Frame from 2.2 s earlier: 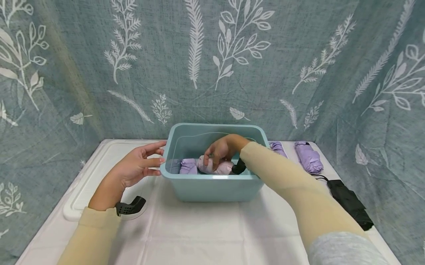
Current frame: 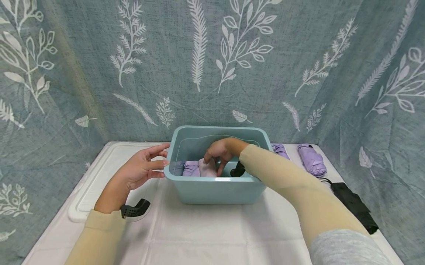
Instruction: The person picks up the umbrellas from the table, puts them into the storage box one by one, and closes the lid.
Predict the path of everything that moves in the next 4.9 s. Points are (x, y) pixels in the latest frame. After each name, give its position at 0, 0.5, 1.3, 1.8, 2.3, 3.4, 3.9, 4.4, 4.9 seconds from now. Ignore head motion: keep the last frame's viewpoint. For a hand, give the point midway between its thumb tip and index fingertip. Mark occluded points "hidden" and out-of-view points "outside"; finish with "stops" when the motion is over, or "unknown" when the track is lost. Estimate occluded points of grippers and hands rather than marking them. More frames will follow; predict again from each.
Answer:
right hand: (197, 163) (195, 163) (204, 150) (215, 141) (235, 141) (290, 162) (305, 170) (324, 175) (330, 180)

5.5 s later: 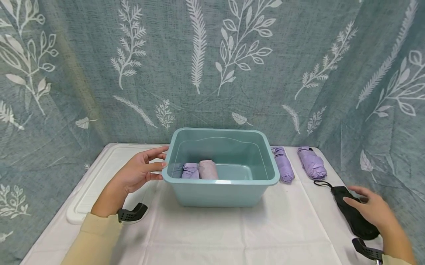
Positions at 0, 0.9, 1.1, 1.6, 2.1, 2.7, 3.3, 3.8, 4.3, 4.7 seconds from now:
black folded umbrella: (354, 213) (353, 212) (351, 212) (348, 210) (349, 211) (342, 209) (324, 196) (317, 182) (312, 178) (314, 176)
right hand: (333, 189) (330, 198) (327, 198) (324, 199) (326, 198) (322, 197) (311, 185) (305, 178) (299, 174) (297, 167)

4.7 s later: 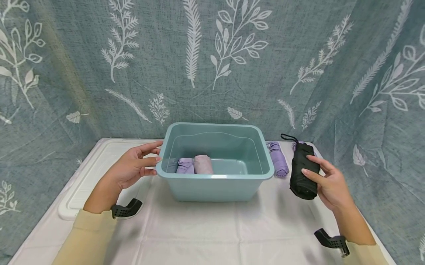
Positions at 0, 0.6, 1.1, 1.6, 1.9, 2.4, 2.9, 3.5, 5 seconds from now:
black folded umbrella: (304, 172) (294, 158) (281, 150) (266, 142) (263, 137) (252, 134) (242, 133) (234, 139) (219, 152)
right hand: (292, 163) (282, 149) (269, 142) (255, 133) (251, 127) (240, 124) (230, 124) (220, 129) (204, 145)

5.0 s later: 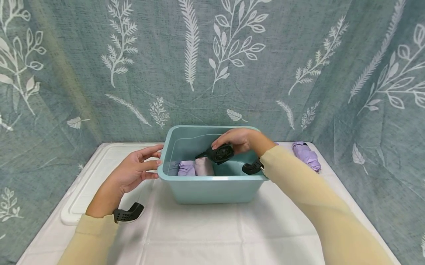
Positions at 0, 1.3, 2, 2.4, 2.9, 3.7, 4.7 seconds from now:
black folded umbrella: (219, 154) (219, 164) (221, 165) stops
right hand: (204, 147) (204, 162) (204, 163) (204, 164) (202, 165) (202, 163) (207, 141)

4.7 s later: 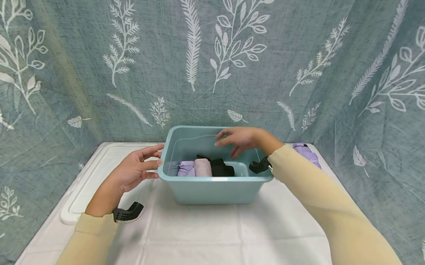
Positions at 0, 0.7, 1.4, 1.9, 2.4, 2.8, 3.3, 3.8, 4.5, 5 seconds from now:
right hand: (208, 141) (238, 129) (271, 136) (288, 142) (297, 145) (299, 148) (295, 151) (292, 152) (289, 154) (288, 155)

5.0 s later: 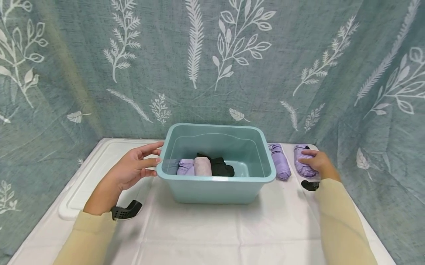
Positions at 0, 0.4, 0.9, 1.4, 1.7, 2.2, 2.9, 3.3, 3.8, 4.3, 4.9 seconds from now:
lavender folded umbrella: (305, 160) (304, 161) (305, 161) (304, 161) (304, 162) (303, 165) (304, 171) (301, 172) (302, 170) (301, 170) (299, 164)
right hand: (290, 155) (290, 156) (290, 156) (289, 156) (289, 157) (286, 161) (287, 165) (285, 165) (287, 164) (286, 164) (282, 157)

